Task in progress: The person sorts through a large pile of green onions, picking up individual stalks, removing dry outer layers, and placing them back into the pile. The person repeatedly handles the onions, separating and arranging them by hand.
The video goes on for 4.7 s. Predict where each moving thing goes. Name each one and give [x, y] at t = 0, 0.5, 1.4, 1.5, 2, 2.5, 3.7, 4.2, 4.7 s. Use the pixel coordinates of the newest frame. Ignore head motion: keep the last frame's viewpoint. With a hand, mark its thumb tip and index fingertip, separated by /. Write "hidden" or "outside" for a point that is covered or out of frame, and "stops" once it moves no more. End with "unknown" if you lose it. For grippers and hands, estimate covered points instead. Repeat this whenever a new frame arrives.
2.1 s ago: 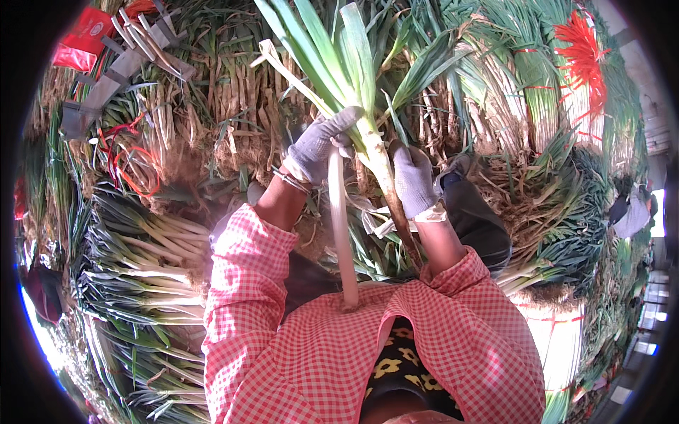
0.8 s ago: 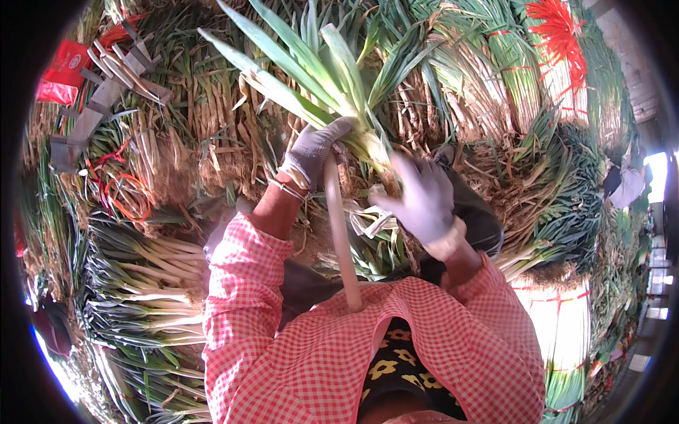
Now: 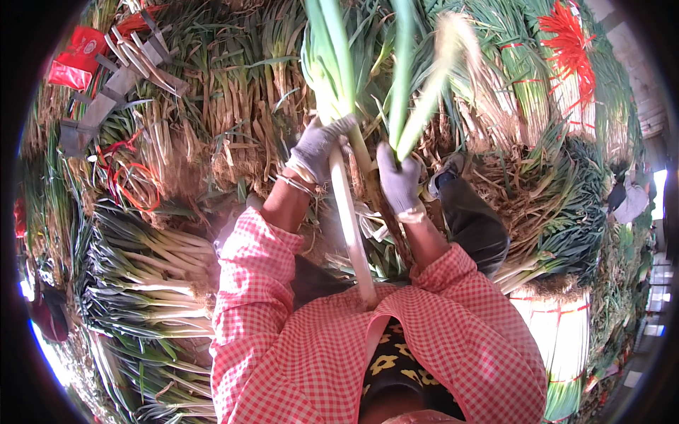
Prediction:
peeled green onion: [336, 164] [285, 158] [190, 162] [193, 162] [268, 143] [275, 138] [331, 165] stops
green onion with brown skin: [361, 154] [319, 142] [242, 153] [239, 151] [278, 132] [283, 126] [350, 163] stops
outer onion leaves: [403, 122] [407, 156] [389, 205] [388, 193] [394, 208] stops
left hand: [352, 114]/[348, 114] [291, 97]/[296, 100] [177, 113]/[184, 105] [177, 112]/[186, 100] [259, 114]/[267, 98] [269, 100]/[277, 99] [342, 148]/[350, 140] [352, 155]/[355, 145] [349, 155]/[350, 147]
right hand: [380, 146]/[375, 154] [386, 184]/[386, 194] [423, 248]/[434, 242] [422, 236]/[433, 222] [365, 246]/[368, 243] [389, 256]/[386, 248] [359, 189]/[365, 188] [362, 162]/[368, 167] [364, 160]/[362, 162]

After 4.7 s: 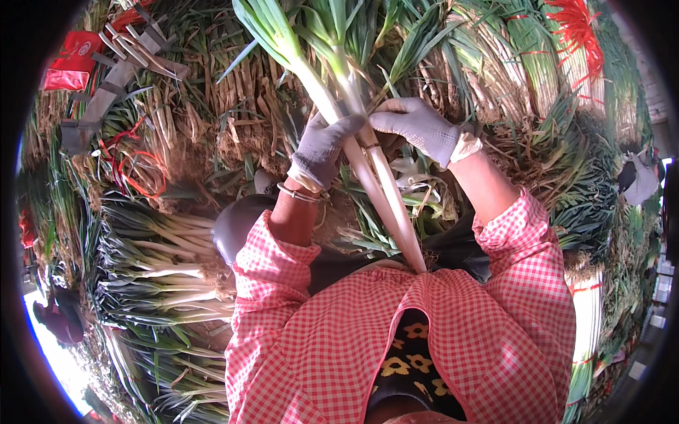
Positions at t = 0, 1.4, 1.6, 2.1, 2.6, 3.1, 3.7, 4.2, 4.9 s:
peeled green onion: [342, 132] [267, 116] [250, 119] [137, 252] hidden hidden hidden hidden hidden
green onion with brown skin: [363, 127] [296, 114] [274, 115] [135, 235] hidden hidden hidden hidden hidden
thick leafy green onion: [355, 84] [355, 84] [355, 84] [355, 84] [355, 84] [355, 84] [408, 76] [373, 98] [316, 94]
outer onion leaf strip: hidden hidden hidden hidden hidden hidden hidden [410, 55] [384, 82]
left hand: [357, 117]/[358, 110] [271, 89]/[270, 87] [261, 93]/[261, 87] [131, 237]/[115, 225] [156, 361]/[153, 361] [299, 62]/[291, 55] [368, 55]/[372, 58] [338, 58]/[367, 56] [270, 43]/[294, 42]
right hand: [373, 122]/[371, 125] [473, 225]/[474, 225] [452, 218]/[460, 208] [378, 232]/[383, 229] [436, 173]/[438, 172] [354, 124]/[365, 131] [425, 187]/[429, 180] [382, 87]/[379, 85] [404, 118]/[394, 135]

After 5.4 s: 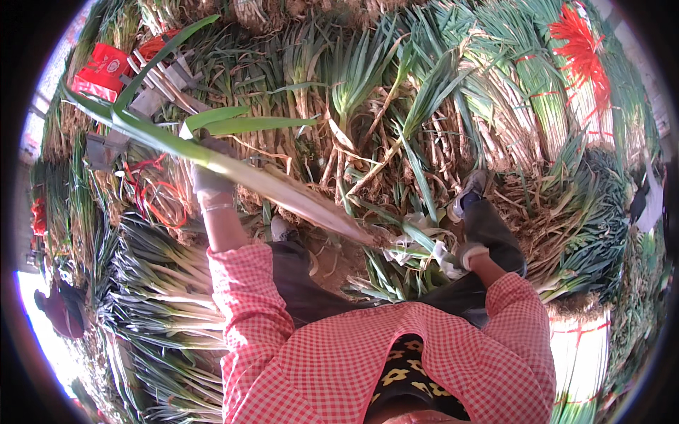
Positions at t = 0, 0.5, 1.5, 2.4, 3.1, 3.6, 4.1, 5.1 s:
thick leafy green onion: [228, 166] [335, 160] [341, 172] [261, 155] [335, 166] [336, 172] [354, 172] [259, 156]
left hand: [199, 134]/[203, 135] [289, 114]/[310, 107] [306, 127]/[320, 116] [222, 122]/[229, 113] [284, 118]/[325, 116] [292, 124]/[322, 122] [332, 127]/[342, 122] [211, 130]/[219, 131]
right hand: [453, 255]/[456, 249] [351, 202]/[365, 201] [409, 200]/[399, 205] [373, 236]/[375, 218] [373, 142]/[371, 147] [404, 195]/[408, 172] [360, 189]/[365, 182] [362, 214]/[369, 189]

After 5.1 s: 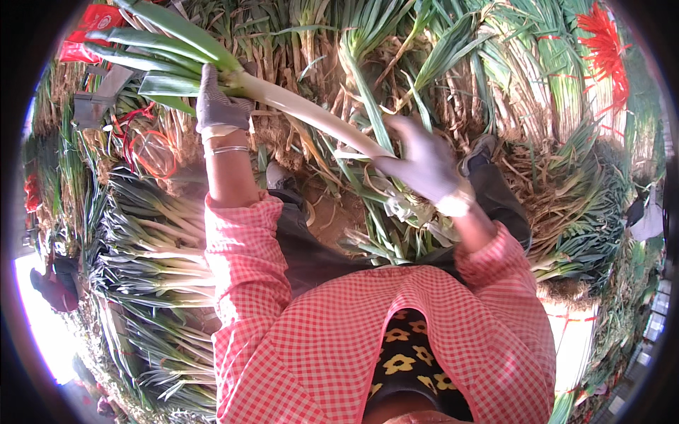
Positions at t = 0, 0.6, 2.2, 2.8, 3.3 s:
thick leafy green onion: [260, 91] [246, 90] [343, 144] [588, 206] [553, 265]
left hand: [207, 65]/[216, 67] [216, 51]/[230, 41] [240, 80]/[243, 89] [638, 189]/[629, 138] [311, 44]/[311, 36]
right hand: [375, 161]/[385, 135] [382, 209]/[359, 194] [467, 215]/[447, 218] [526, 245]/[526, 244] [534, 207]/[536, 208]

